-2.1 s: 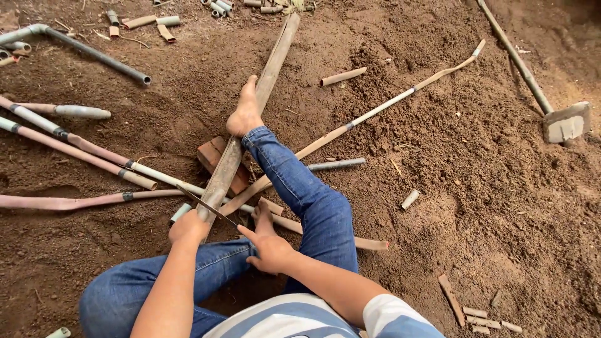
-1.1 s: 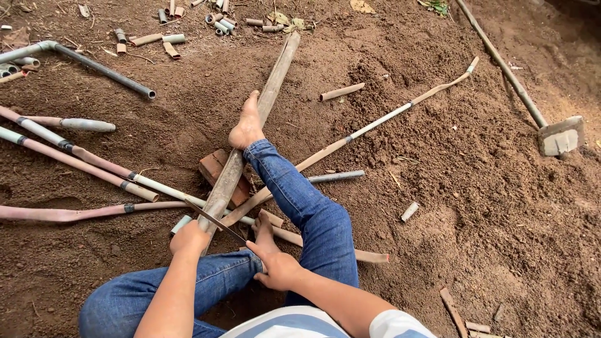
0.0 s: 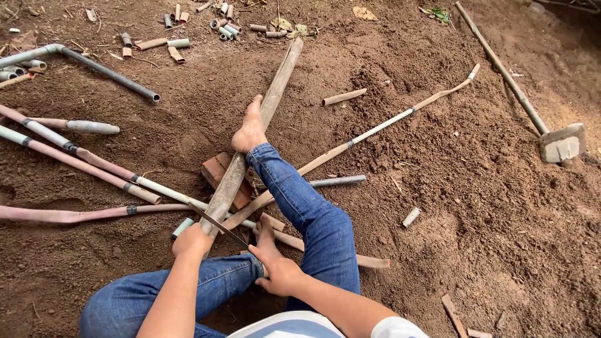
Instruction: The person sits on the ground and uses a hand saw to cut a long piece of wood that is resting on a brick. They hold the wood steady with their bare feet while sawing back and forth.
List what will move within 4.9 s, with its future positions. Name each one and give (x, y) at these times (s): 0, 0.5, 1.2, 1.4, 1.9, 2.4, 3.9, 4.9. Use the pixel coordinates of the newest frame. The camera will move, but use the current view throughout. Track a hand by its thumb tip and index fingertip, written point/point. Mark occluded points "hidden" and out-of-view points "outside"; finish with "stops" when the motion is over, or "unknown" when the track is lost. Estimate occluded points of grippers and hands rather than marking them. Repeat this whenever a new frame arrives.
thin hand saw blade: (221, 226) (222, 228) (219, 225) (218, 224) (216, 226) (222, 231) (219, 233) (221, 240)
right hand: (261, 283)/(249, 246) (262, 285)/(248, 244) (256, 279)/(246, 242) (255, 278)/(244, 242) (250, 279)/(239, 243) (253, 282)/(246, 244) (255, 288)/(249, 250) (260, 301)/(251, 260)

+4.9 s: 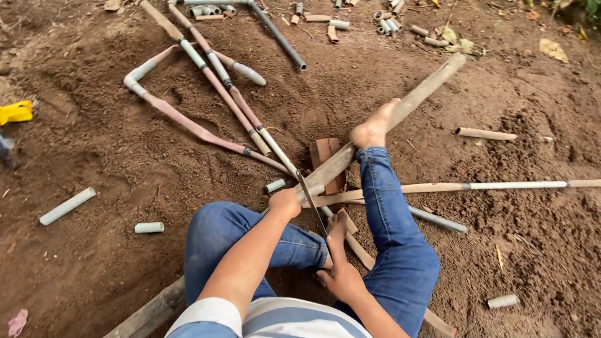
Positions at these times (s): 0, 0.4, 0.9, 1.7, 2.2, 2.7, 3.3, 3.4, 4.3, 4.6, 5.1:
right hand: (322, 276)/(330, 238) (321, 269)/(326, 228) (318, 263)/(323, 224) (324, 272)/(333, 225) (325, 276)/(332, 230) (324, 273)/(329, 229) (324, 271)/(328, 229) (323, 267)/(327, 226) (329, 274)/(333, 233) (323, 262)/(329, 224) (327, 264)/(335, 225)

